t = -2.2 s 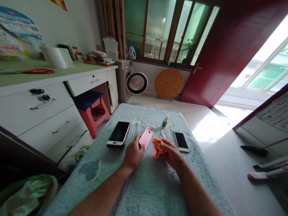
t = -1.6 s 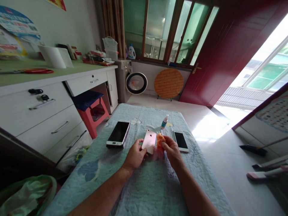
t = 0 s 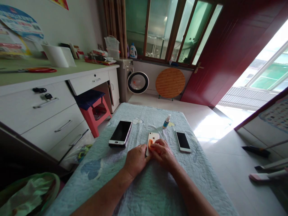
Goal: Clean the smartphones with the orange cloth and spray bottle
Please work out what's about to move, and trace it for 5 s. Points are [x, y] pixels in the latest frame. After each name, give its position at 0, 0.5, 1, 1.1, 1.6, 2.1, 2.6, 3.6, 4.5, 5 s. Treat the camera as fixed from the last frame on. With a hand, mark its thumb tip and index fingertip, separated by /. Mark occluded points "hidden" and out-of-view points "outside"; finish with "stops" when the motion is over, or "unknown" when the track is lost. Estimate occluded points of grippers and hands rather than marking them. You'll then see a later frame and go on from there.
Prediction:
orange cloth: [151, 145] [156, 142] [154, 143] [153, 145] [159, 146] [152, 146] [156, 149] [149, 148] [154, 150] [159, 157]
left hand: [152, 153]/[147, 152] [155, 155]/[151, 148] [154, 157]/[151, 149] [153, 155]/[152, 148] [156, 155]/[151, 151] [151, 156]/[152, 149] [150, 155]/[152, 150] [144, 153]/[152, 148] [152, 157]/[151, 150] [150, 157]/[151, 148]
right hand: [152, 151]/[149, 148] [156, 145]/[154, 147] [154, 148]/[151, 149] [153, 151]/[149, 151] [159, 149]/[157, 151] [150, 155]/[148, 156] [157, 155]/[156, 158] [147, 157]/[146, 158] [156, 159]/[154, 159] [163, 158]/[161, 159]

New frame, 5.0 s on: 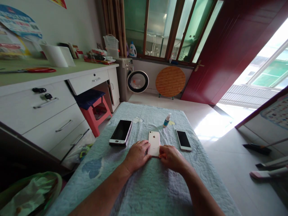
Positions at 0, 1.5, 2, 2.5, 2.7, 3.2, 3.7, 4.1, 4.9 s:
orange cloth: [160, 155] [157, 150] [158, 139] [160, 139] [162, 144] [162, 144] [159, 131] [155, 130] [157, 130]
right hand: [164, 157]/[162, 158] [161, 156]/[158, 158] [158, 138]/[155, 139] [159, 135]/[157, 136] [159, 140]/[157, 139] [160, 140]/[157, 140] [157, 133]/[156, 135] [153, 137]/[151, 134] [156, 136]/[156, 136]

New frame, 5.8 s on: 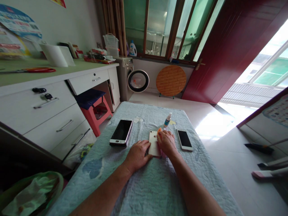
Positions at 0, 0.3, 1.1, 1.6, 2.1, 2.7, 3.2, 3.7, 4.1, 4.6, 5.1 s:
orange cloth: [160, 132] [158, 130] [148, 130] [156, 129] [153, 130] [149, 130] [152, 131] [157, 131] [157, 133] [157, 135] [152, 129]
right hand: [158, 135]/[158, 137] [156, 136]/[155, 134] [148, 136]/[146, 130] [152, 134]/[153, 129] [152, 133]/[152, 131] [146, 136]/[147, 127] [151, 134]/[151, 128] [155, 134]/[156, 129] [155, 135]/[157, 133] [155, 135]/[157, 137] [151, 138]/[149, 132]

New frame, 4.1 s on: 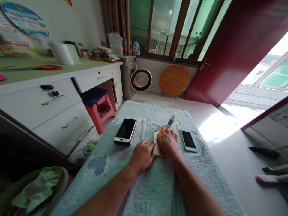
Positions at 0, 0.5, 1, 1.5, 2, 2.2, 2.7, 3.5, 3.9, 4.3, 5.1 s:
orange cloth: [161, 133] [161, 134] [156, 129] [151, 137] [160, 132] [161, 132] [156, 139] [163, 137] [156, 137] [160, 136] [164, 140]
right hand: [158, 135]/[161, 132] [159, 135]/[161, 136] [155, 137]/[153, 132] [157, 141]/[151, 143] [160, 139]/[157, 135] [161, 139]/[159, 135] [159, 150]/[156, 147] [160, 145]/[160, 138] [155, 148]/[154, 138] [158, 144]/[159, 135] [162, 145]/[163, 148]

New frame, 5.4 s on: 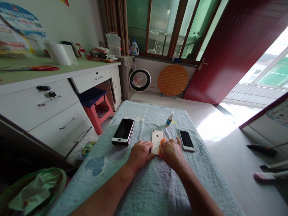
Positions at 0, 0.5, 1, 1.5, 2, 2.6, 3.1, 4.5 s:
orange cloth: [162, 145] [161, 137] [156, 133] [154, 137] [159, 135] [153, 137] [157, 142] [165, 139]
right hand: [161, 145]/[162, 152] [158, 144]/[159, 139] [156, 143]/[154, 136] [157, 145]/[152, 143] [158, 143]/[157, 137] [154, 145]/[152, 145] [157, 145]/[157, 151] [164, 143]/[163, 143]

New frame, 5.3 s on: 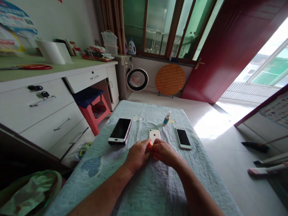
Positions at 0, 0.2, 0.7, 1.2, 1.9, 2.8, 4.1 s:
orange cloth: [151, 148] [155, 149] [161, 136] [150, 136] [153, 130] [152, 128] [159, 146]
left hand: [152, 152]/[153, 142] [153, 152]/[154, 148] [151, 153]/[154, 147] [154, 150]/[154, 151] [153, 151]/[152, 153] stops
right hand: [154, 154]/[150, 156] [159, 153]/[156, 156] [160, 139]/[159, 141] [151, 144]/[149, 144] [153, 137]/[150, 133] [150, 135]/[150, 130] [160, 149]/[158, 152]

